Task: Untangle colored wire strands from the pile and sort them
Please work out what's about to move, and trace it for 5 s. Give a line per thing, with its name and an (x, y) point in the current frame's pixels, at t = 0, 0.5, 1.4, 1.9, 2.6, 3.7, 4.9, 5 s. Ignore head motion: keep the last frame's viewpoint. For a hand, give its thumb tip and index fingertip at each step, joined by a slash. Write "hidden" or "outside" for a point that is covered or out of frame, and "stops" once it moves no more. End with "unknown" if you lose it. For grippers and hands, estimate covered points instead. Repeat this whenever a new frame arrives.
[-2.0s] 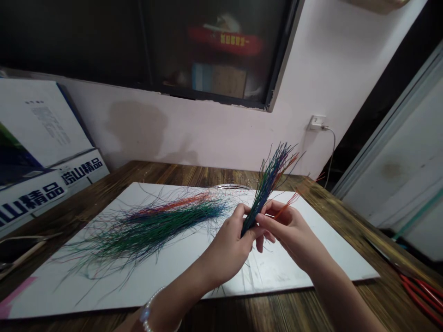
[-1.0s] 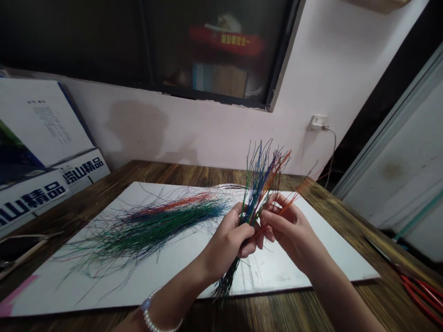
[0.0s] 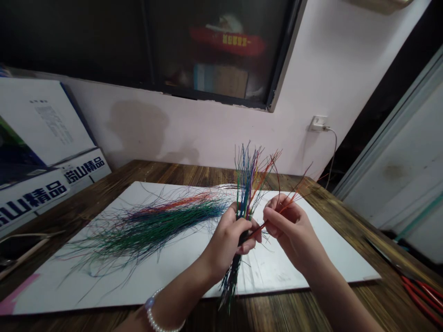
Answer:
left hand: (254, 222)/(251, 220) (257, 222)/(253, 221) (263, 221)/(260, 222) (265, 219)/(269, 228) (261, 213)/(261, 225) (257, 212)/(252, 217) (270, 222)/(266, 223) (269, 220)/(266, 222)
right hand: (265, 208)/(272, 213) (266, 207)/(276, 211) (276, 201)/(277, 204) (269, 208)/(273, 207) (257, 220)/(261, 223) (259, 214)/(265, 208) (262, 205)/(267, 211) (264, 205)/(269, 213)

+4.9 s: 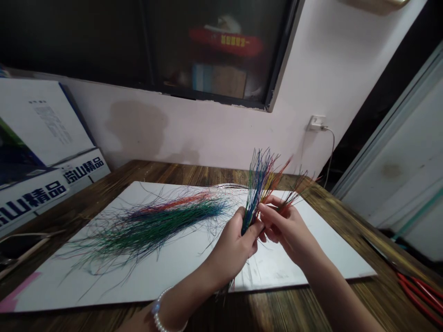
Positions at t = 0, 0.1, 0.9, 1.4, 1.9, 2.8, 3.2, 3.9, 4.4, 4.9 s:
bundle of multicolored wire strands: (248, 219) (247, 220) (242, 221) (240, 222) (242, 223) (242, 222) (239, 221) (236, 218) (242, 219) (240, 221)
left hand: (267, 220)/(263, 221) (266, 218)/(263, 220) (257, 212)/(260, 218) (252, 208)/(252, 219) (254, 210)/(257, 221) (254, 211)/(253, 220) (253, 209)/(250, 218) (252, 206)/(250, 213) (256, 213)/(255, 214) (253, 208)/(255, 214)
right hand: (259, 203)/(264, 210) (261, 203)/(266, 211) (257, 208)/(263, 217) (261, 207)/(265, 213) (261, 205)/(262, 210) (262, 208)/(265, 204) (269, 198)/(264, 211) (265, 204)/(261, 204) (256, 210)/(256, 208) (264, 204)/(262, 210)

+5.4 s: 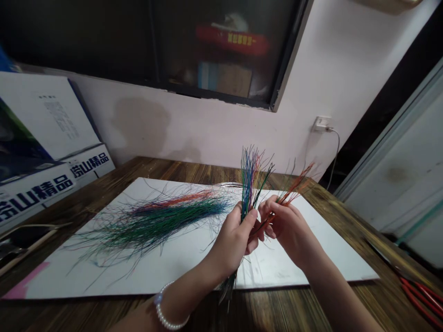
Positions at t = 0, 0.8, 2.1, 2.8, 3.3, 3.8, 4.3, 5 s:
left hand: (259, 209)/(259, 217) (258, 229)/(262, 218) (257, 225)/(258, 223) (263, 222)/(262, 218) (262, 220)/(256, 219) (261, 218)/(251, 218) (260, 219)/(251, 220) (254, 223)/(253, 218)
right hand: (269, 203)/(268, 213) (257, 212)/(260, 217) (265, 209)/(269, 214) (264, 207)/(266, 211) (264, 207)/(265, 208) (263, 208)/(264, 211) (258, 216)/(263, 212) (260, 208)/(268, 216)

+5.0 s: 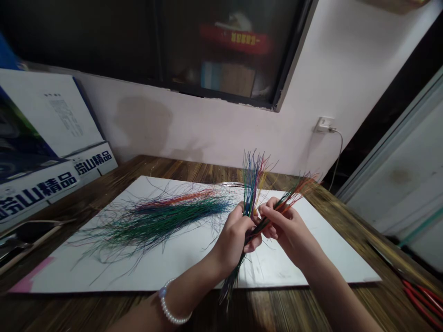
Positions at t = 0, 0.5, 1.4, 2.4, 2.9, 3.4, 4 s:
left hand: (256, 222)/(255, 217) (259, 225)/(261, 226) (260, 227)/(265, 222) (262, 228)/(266, 219) (257, 226)/(261, 221) (264, 222)/(263, 222) (264, 220)/(262, 218)

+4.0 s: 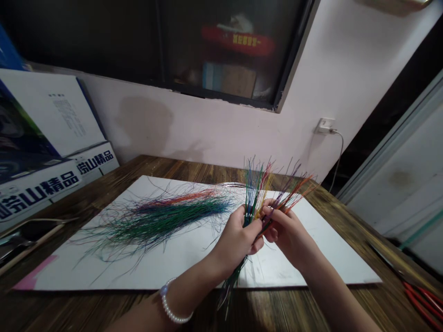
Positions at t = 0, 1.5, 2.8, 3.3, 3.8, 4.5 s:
left hand: (265, 220)/(262, 218) (262, 219)/(260, 220) (258, 217)/(259, 220) (260, 221)/(260, 225) (259, 218)/(258, 222) (257, 217)/(254, 222)
right hand: (263, 208)/(265, 211) (261, 209)/(264, 214) (262, 213)/(267, 212) (262, 211)/(268, 216) (264, 208)/(268, 219) (265, 207)/(267, 221)

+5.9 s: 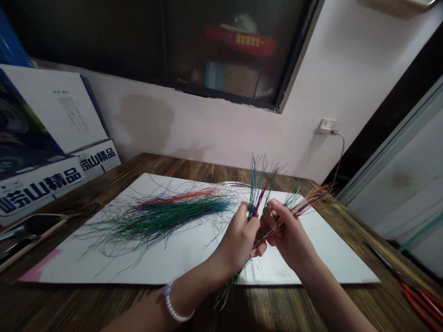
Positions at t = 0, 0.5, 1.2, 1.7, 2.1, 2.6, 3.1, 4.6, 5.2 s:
right hand: (271, 201)/(276, 223) (270, 201)/(269, 216) (271, 201)/(277, 224) (265, 204)/(268, 214) (266, 204)/(270, 217) (266, 204)/(270, 218) (270, 203)/(275, 222) (276, 199)/(272, 222) (272, 200)/(277, 224)

